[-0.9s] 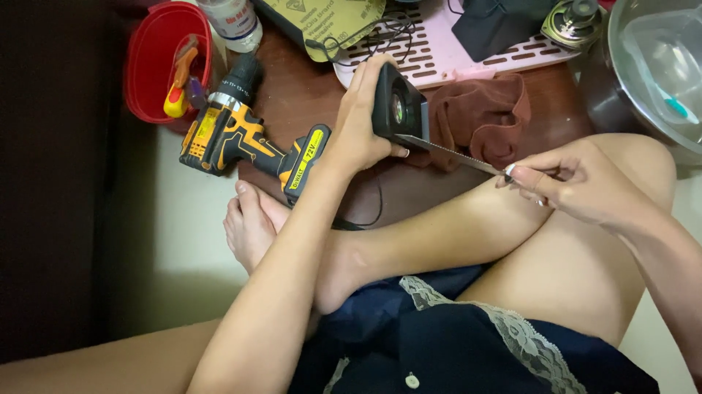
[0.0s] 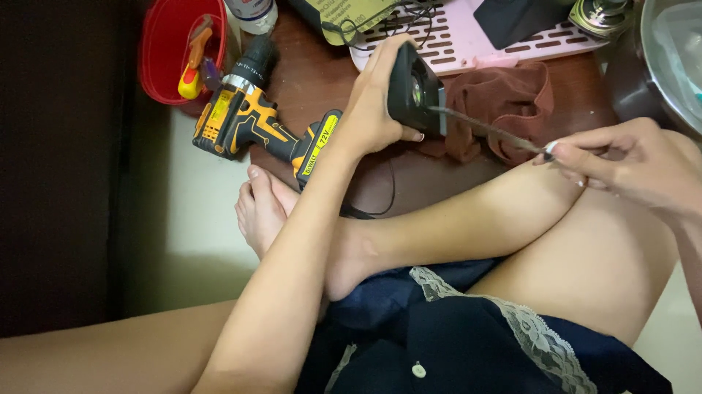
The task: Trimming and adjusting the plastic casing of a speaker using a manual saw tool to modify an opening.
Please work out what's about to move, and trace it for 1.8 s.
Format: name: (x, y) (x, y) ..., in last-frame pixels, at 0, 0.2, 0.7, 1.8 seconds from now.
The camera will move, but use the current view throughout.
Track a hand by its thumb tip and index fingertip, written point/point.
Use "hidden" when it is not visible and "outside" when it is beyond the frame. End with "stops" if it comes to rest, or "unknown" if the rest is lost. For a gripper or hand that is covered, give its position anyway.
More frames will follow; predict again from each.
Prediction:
thin metal saw blade: (496, 132) (496, 136) (482, 138) (482, 136)
right hand: (554, 153)/(546, 160) (555, 158)/(548, 161) (541, 160)/(535, 155) (542, 161)/(534, 152)

